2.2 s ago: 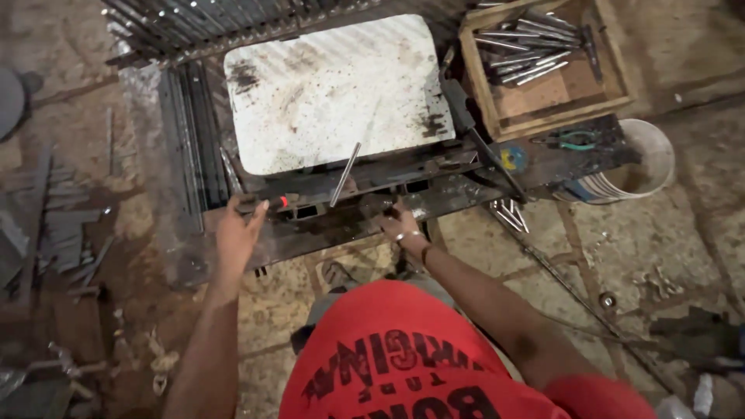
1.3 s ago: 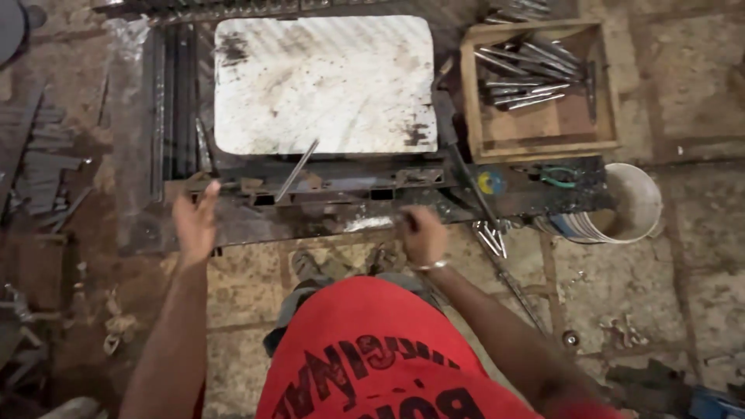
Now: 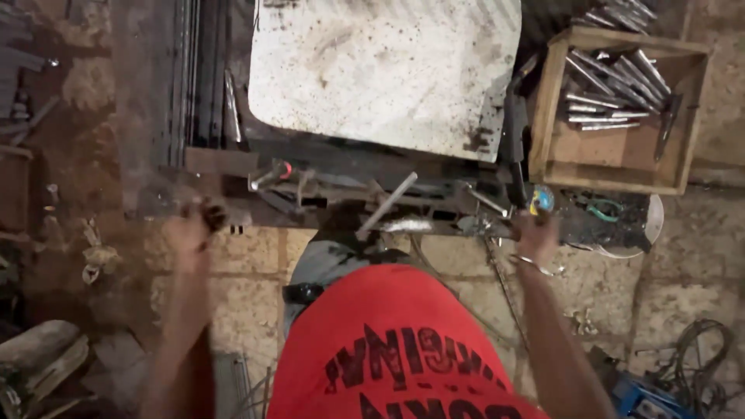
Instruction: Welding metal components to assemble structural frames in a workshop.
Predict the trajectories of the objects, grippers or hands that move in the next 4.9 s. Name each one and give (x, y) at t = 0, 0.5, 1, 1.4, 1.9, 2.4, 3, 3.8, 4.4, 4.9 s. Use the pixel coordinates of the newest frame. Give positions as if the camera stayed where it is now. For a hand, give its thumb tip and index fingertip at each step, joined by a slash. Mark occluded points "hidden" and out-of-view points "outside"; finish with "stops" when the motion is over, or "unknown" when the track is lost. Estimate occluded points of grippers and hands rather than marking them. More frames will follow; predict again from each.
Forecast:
welded flat bar frame with two pins: (367, 186) (385, 166) (394, 25) outside outside outside (374, 9) (509, 88) outside outside
left hand: (202, 194)/(212, 196) (345, 169)/(343, 167) (356, 29)/(358, 36) outside (278, 54)/(265, 62) (275, 45)/(264, 51) (267, 33)/(254, 44) (330, 10)/(311, 34) (445, 95)/(437, 42) (447, 103)/(438, 38)
right hand: (535, 209)/(534, 199) (414, 189)/(416, 169) (428, 35)/(433, 36) (447, 33)/(455, 23) (465, 92)/(474, 97) (465, 93)/(473, 95) (493, 64)/(502, 74) (672, 78)/(682, 65) unknown

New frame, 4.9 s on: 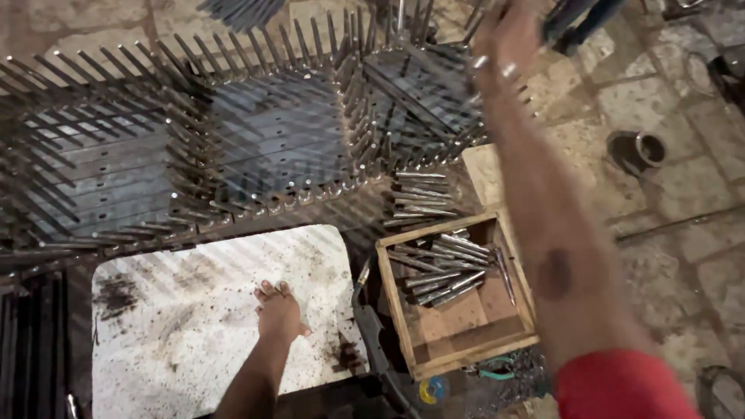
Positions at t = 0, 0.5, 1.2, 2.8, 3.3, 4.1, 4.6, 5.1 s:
welded flat bar frame with two pins: (475, 41) (399, 105) (396, 99) (449, 81) (434, 77) (412, 70) (413, 73) (409, 83)
right hand: (491, 16)/(501, 19) (406, 98)/(422, 99) (415, 81)/(434, 81) (461, 28)/(470, 31) unknown

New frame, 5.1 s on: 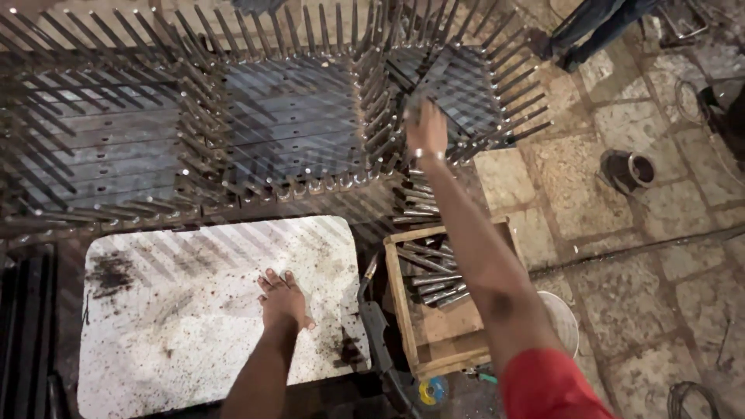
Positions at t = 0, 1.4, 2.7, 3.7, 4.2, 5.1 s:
left hand: (311, 326)/(284, 270) outside outside outside outside outside
right hand: (404, 118)/(419, 106) outside outside outside outside outside

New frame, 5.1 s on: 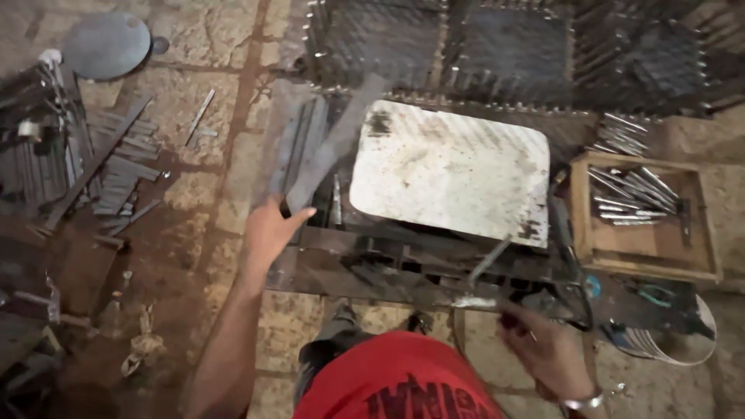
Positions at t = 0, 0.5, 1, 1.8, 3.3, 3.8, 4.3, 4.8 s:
flat steel bar with holes: (332, 145) (470, 238) (464, 242) (458, 212) (447, 255) (444, 250) (441, 252) (449, 255)
left hand: (312, 211)/(283, 201) (426, 265)/(403, 234) (356, 235)/(337, 221) (364, 188)/(362, 190) (380, 240)/(374, 236) (384, 237)/(371, 235) (392, 241)/(383, 241) (432, 249)/(429, 247)
right hand: (500, 331)/(503, 302) (589, 220)/(579, 213) (587, 247)/(580, 240) (572, 230)/(568, 218) (525, 262)/(528, 257) (527, 257)/(533, 257) (532, 257)/(525, 258) (538, 269)/(538, 260)

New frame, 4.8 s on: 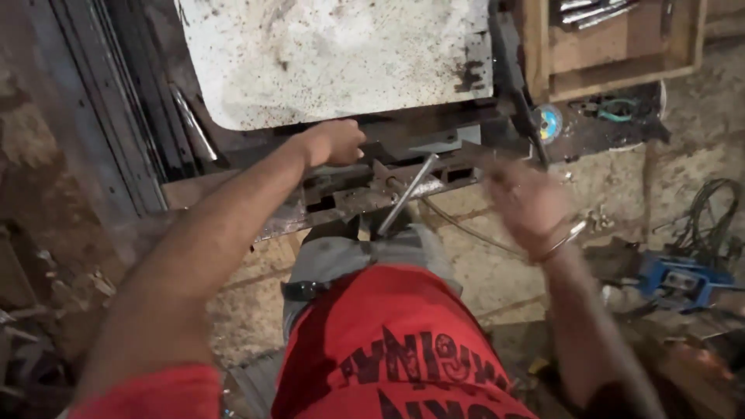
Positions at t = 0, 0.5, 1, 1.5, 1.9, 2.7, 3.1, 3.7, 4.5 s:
flat steel bar with holes: (378, 156) (391, 146) (383, 143) (388, 146) (391, 143) (390, 148) (389, 146) stops
hinged jig clamp with T-handle screw: (390, 186) (390, 186) (390, 178) (398, 171) (395, 169) (382, 170) (379, 179) (376, 178) (388, 176)
left hand: (356, 155)/(352, 151) (362, 151)/(360, 145) (363, 144)/(367, 140) stops
right hand: (483, 177)/(483, 159) (400, 221)/(411, 206) (370, 191)/(414, 173) (366, 183)/(403, 169) (354, 164)/(387, 147) (396, 237)/(415, 215) (377, 288)/(413, 233) (332, 284)/(350, 234) (400, 186)/(439, 142)

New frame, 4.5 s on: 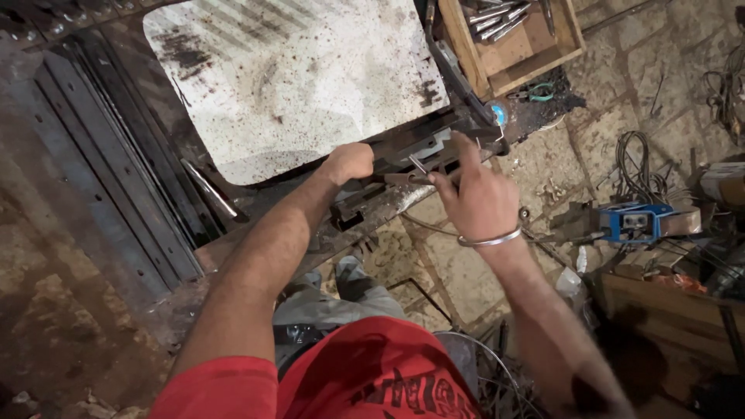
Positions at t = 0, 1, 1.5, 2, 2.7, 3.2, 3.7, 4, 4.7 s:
flat steel bar with holes: (378, 164) (362, 171) (390, 167) stops
hinged jig clamp with T-handle screw: (407, 180) (392, 193) (376, 185) stops
short steel pin: hidden hidden hidden hidden hidden (512, 45) (537, 83) (516, 129) (480, 134)
small dark metal plate: (460, 157) (460, 157) (460, 157) (460, 157) (460, 157) (460, 157) (460, 157) (464, 156) (476, 153)
left hand: (365, 169)/(366, 167) (355, 170)/(358, 166) (446, 161)/(427, 160) (430, 174)/(413, 159) (441, 165)/(405, 150) (473, 165)/(455, 165) (524, 159)/(500, 151) (519, 147)/(495, 136) (493, 132)/(466, 133)
right hand: (435, 176)/(457, 133) (439, 213)/(435, 187) (486, 258)/(492, 239) (474, 215)/(476, 202) (517, 48)/(519, 24) (525, 42)/(523, 32) (559, 75)/(552, 68) (524, 131)/(530, 123) (499, 157)/(494, 149)

